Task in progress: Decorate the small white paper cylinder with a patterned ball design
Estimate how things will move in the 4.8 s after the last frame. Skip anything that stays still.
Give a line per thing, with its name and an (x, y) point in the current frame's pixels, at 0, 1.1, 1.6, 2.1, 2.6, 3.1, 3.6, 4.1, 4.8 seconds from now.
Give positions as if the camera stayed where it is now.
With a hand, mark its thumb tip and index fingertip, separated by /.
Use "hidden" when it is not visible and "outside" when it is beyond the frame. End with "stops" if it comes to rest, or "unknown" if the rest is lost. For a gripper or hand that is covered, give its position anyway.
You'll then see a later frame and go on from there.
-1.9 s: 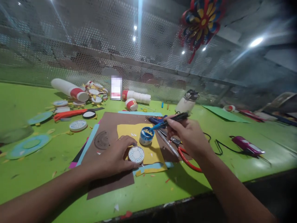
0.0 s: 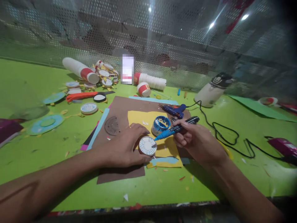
black marker with blue paint-covered tip: (177, 129) (171, 133) (167, 134) (167, 134) (165, 134) (165, 134) (166, 136) (172, 136) (167, 135)
right hand: (180, 121)/(175, 124) (164, 132)/(165, 132) (160, 135)/(162, 135) (159, 135)/(160, 133) (158, 134)/(160, 134) (159, 136)/(160, 137) (159, 136)/(161, 137) (163, 134)/(166, 137) (161, 134)/(162, 136)

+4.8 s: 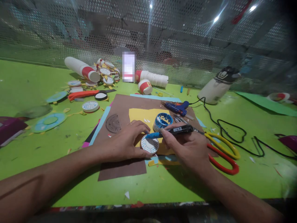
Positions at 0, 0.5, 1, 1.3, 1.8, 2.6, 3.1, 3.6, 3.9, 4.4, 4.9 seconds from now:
black marker with blue paint-covered tip: (169, 132) (168, 132) (173, 131) (171, 133) (170, 133) (170, 133) (179, 132) (173, 133) (172, 133) (172, 134) (175, 135)
right hand: (163, 131)/(164, 133) (161, 131)/(164, 135) (165, 130)/(167, 136) (163, 132)/(165, 136) (162, 132)/(164, 136) (162, 132)/(167, 144) (170, 128)/(171, 137) (166, 130)/(168, 133) (163, 131)/(166, 134) (163, 132)/(166, 135) (166, 132)/(169, 136)

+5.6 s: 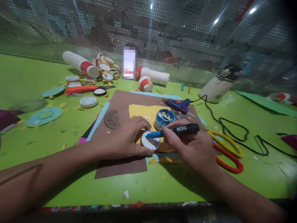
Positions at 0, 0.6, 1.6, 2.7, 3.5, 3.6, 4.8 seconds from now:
right hand: (164, 130)/(166, 132) (162, 126)/(168, 142) (165, 123)/(172, 142) (165, 125)/(172, 140) (161, 128)/(167, 136) (161, 128)/(166, 135) (166, 125)/(171, 136)

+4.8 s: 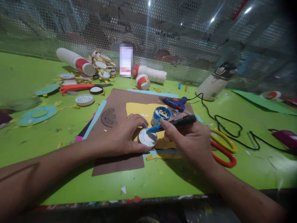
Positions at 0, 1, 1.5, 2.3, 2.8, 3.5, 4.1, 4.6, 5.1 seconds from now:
black marker with blue paint-covered tip: (171, 125) (171, 125) (184, 120) (184, 117) (178, 116) (186, 117) (189, 114) (192, 111) (188, 106)
small white paper cylinder with blue dots: (148, 138) (147, 138) (146, 137) (147, 137) (146, 137) (146, 138) (145, 132) (146, 137) (146, 138)
left hand: (151, 148)/(148, 131) (151, 148)/(149, 131) (151, 149)/(148, 132) (150, 151)/(148, 129) (149, 150)/(147, 130) (147, 151)/(146, 129) (145, 133)/(145, 130) (149, 149)/(147, 128) (149, 146)/(148, 129)
right hand: (162, 122)/(167, 133) (162, 122)/(168, 135) (178, 114)/(181, 129) (183, 107)/(184, 126) (177, 108)/(177, 124) (187, 106)/(180, 113) unknown

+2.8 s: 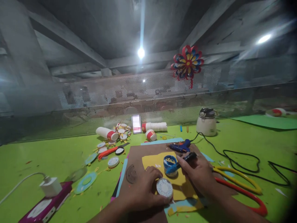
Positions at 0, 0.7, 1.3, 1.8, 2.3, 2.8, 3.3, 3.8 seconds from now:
black marker with blue paint-covered tip: (181, 163) (185, 163) (184, 161) (183, 159) (178, 157) (187, 149) (179, 164) (186, 157)
left hand: (170, 204)/(163, 181) (169, 207)/(163, 181) (163, 185)/(164, 183) (169, 202)/(163, 179) (168, 198)/(164, 180) stops
right hand: (177, 157)/(183, 170) (180, 155)/(181, 159) unknown

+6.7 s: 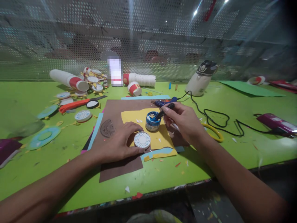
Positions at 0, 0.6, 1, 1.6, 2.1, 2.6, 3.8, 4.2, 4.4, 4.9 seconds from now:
slim white pen: (178, 126) (178, 126) (178, 126) (178, 126) (178, 126) (178, 126) (178, 126) (181, 122) (193, 117) hidden
left hand: (146, 148)/(145, 132) (145, 148)/(144, 134) (145, 148)/(144, 133) (145, 148)/(144, 134) (147, 148)/(144, 135) (147, 149)/(142, 133) (149, 148)/(142, 136) (145, 148)/(147, 136) (139, 147)/(145, 128) (149, 148)/(141, 137)
right hand: (163, 107)/(163, 111) (161, 108)/(162, 111) (163, 109)/(163, 110) (201, 84)/(193, 94) (211, 87)/(213, 89) (175, 106)/(175, 104) (183, 128)/(184, 133) (179, 127)/(179, 131) (186, 122)/(189, 127) outside/(280, 156)

